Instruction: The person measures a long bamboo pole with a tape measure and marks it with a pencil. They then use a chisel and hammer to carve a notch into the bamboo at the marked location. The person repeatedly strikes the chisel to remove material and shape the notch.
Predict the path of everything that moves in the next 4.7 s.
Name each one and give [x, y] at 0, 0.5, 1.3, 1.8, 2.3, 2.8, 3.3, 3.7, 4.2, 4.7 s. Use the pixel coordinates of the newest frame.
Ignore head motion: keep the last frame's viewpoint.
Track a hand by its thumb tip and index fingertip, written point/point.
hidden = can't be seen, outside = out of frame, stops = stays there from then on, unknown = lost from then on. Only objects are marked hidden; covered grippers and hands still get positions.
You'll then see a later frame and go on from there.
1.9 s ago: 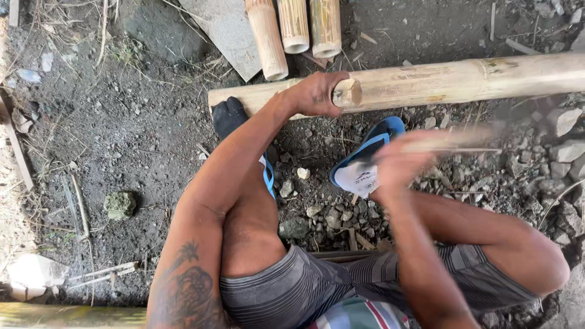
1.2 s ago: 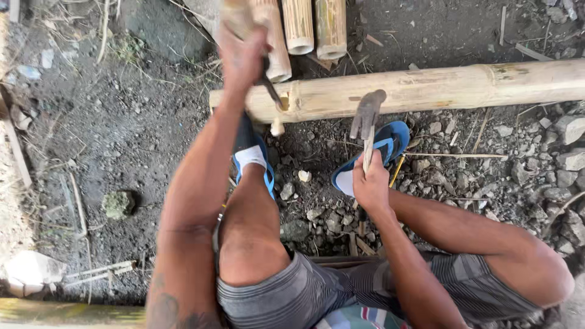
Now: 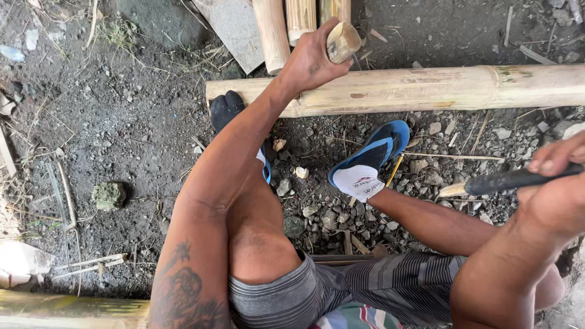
claw hammer with wooden handle: [562, 172] [551, 163] [369, 90] [361, 82] [359, 80] [349, 81] [357, 100] [390, 148] [409, 145] [484, 154]
chisel with wooden handle: [333, 53] [330, 60] [327, 67] [323, 61] [319, 64] [313, 65] [309, 73] [240, 39] [326, 48] [346, 93]
left hand: [347, 63]/[338, 18] [349, 66]/[343, 37] [349, 86]/[344, 53] [346, 81]/[348, 49] [345, 84]/[346, 36] [333, 86]/[332, 37] [329, 88]/[319, 58] [260, 26]/[244, 19] [349, 54]/[339, 17] [354, 110]/[360, 78]
right hand: outside/[567, 173] [569, 142]/[547, 155] [377, 123]/[383, 109] [374, 117]/[384, 103] [368, 122]/[383, 99] [358, 116]/[373, 96] [360, 134]/[364, 127] [377, 171]/[380, 168] [392, 165]/[396, 164] [430, 145]/[441, 137]

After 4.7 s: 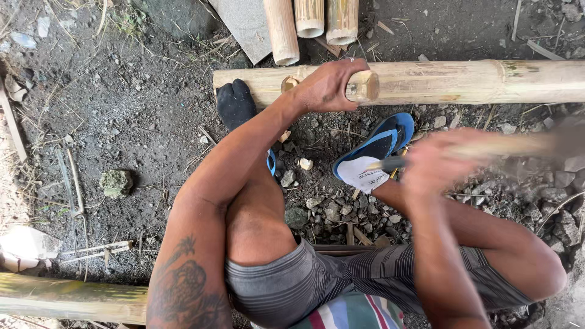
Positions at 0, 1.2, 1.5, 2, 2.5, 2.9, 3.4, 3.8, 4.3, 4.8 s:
claw hammer with wooden handle: [484, 148] [397, 100] [368, 110] [366, 103] [349, 112] [403, 131] [501, 126] [517, 90] [540, 118] [538, 121]
chisel with wooden handle: [352, 88] [343, 78] [339, 80] [332, 79] [315, 82] [335, 35] [320, 32] [358, 64] [348, 67] [333, 75]
left hand: [359, 104]/[366, 73] [350, 107]/[359, 76] [351, 105]/[358, 76] [348, 100]/[354, 72] [328, 99]/[327, 72] [351, 45]/[344, 4] [341, 40]/[327, 0] [367, 74]/[366, 43] [358, 90]/[357, 52] [345, 89]/[347, 59]
right hand: [432, 138]/[443, 131] [399, 133]/[401, 131] [366, 137]/[379, 129] [371, 130]/[384, 119] [353, 141]/[360, 134] [388, 148]/[392, 144] [470, 123]/[477, 122] [455, 96]/[474, 83] [435, 113]/[443, 99] [473, 110]/[510, 97]

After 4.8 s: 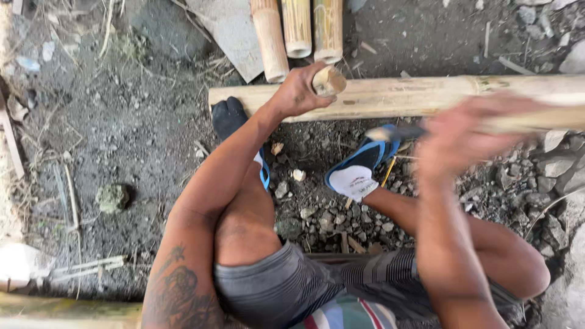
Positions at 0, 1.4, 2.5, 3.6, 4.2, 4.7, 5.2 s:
claw hammer with wooden handle: [512, 122] [353, 93] [483, 133] [543, 138] [410, 112] [342, 102] [374, 132]
chisel with wooden handle: [321, 85] [308, 82] [327, 81] [324, 90] [324, 86] [312, 86] [294, 61]
left hand: [333, 98]/[333, 70] [324, 102]/[322, 69] [344, 87]/[336, 63] [333, 108]/[336, 82] [332, 104]/[336, 75] [329, 108]/[332, 75] [316, 65]/[301, 38]
right hand: [452, 113]/[486, 101] [350, 124]/[357, 112] [451, 132]/[463, 131] [488, 129]/[507, 112] [382, 120]/[384, 116] [349, 137]/[357, 123] [369, 155]/[371, 151]

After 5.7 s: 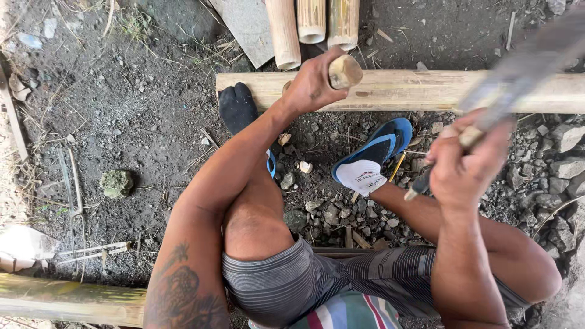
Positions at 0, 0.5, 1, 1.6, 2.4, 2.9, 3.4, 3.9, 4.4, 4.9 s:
claw hammer with wooden handle: [480, 126] [480, 108] [524, 111] [570, 148] [350, 115] [400, 132] [545, 147] [542, 110] [518, 111] [372, 114]
chisel with wooden handle: [335, 77] [336, 75] [337, 75] [338, 80] [297, 86] [315, 44] [346, 66] [344, 72] [342, 74] [293, 74]
left hand: [346, 88]/[347, 60] [348, 93]/[350, 64] [345, 98]/[352, 65] [342, 102]/[352, 67] [316, 108]/[316, 85] [340, 55]/[331, 20] [353, 82]/[358, 46] [353, 94]/[361, 56] [348, 96]/[357, 61] [308, 82]/[307, 67]
right hand: [448, 126]/[457, 123] [433, 118]/[437, 102] [462, 103]/[463, 97] [472, 112]/[488, 98] [356, 145]/[360, 137] [385, 150]/[387, 148] [516, 128]/[517, 125] [443, 115]/[455, 94] [465, 123]/[471, 109] [365, 143]/[372, 139]

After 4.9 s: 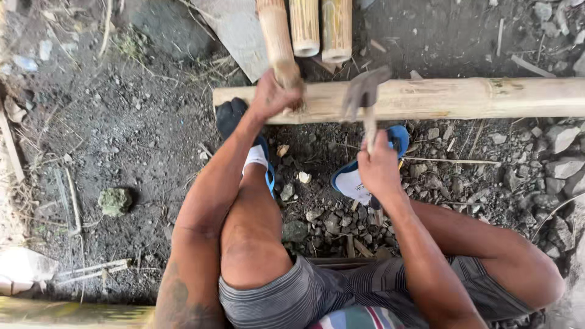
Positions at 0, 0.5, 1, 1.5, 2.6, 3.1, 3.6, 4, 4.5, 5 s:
claw hammer with wooden handle: [368, 119] [397, 131] [436, 125] [387, 110] [431, 108] [417, 112] [403, 104] [370, 110] [371, 114] [400, 148]
chisel with wooden handle: [289, 82] [330, 63] [322, 59] [346, 86] [352, 82] [349, 84] [341, 84] [336, 88] [302, 69] [342, 67]
left hand: [303, 90]/[302, 75] [347, 76]/[341, 45] [340, 72]/[335, 35] [363, 112]/[366, 83] [359, 105]/[359, 73] [355, 107]/[355, 78] [352, 106]/[351, 69] [350, 105]/[350, 70] [314, 78]/[305, 61] [365, 83]/[356, 45]
right hand: [363, 148]/[369, 144] [385, 153]/[386, 150] [416, 145]/[420, 144] [387, 144]/[390, 135] [421, 139]/[427, 129] [413, 144]/[416, 138] [397, 132]/[411, 119] [371, 139]/[376, 129] [370, 146]/[374, 142] [388, 170]/[390, 167]

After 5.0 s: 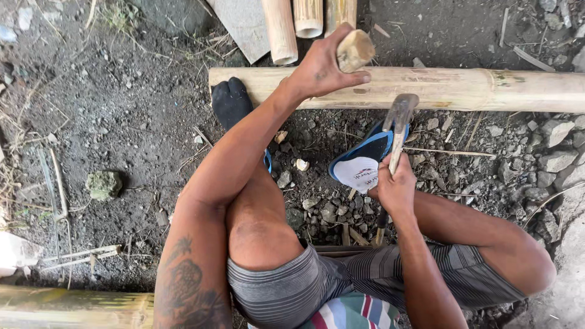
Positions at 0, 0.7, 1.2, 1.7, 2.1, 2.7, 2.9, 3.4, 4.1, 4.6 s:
claw hammer with wooden handle: [398, 144] [519, 176] [552, 199] [564, 200] [439, 148] [494, 173] [367, 128] [363, 139] [472, 42] outside
chisel with wooden handle: [344, 59] [351, 90] [353, 103] [350, 104] [344, 98] [348, 106] [339, 100] [246, 35] [291, 26] [287, 24]
left hand: [367, 77]/[359, 38] [343, 113]/[370, 86] [348, 121]/[371, 92] [345, 122]/[365, 97] [339, 120]/[359, 94] [342, 123]/[363, 99] [339, 109]/[351, 79] [243, 22]/[228, 9] [308, 24]/outside [301, 27]/[299, 3]
right hand: [385, 165]/[387, 162] [471, 166]/[491, 157] [460, 167]/[473, 159] [463, 176]/[478, 171] [412, 170]/[418, 161] [421, 163]/[427, 161] [355, 155]/[361, 149] [352, 158]/[354, 157] [447, 60]/[452, 43] [388, 3]/outside

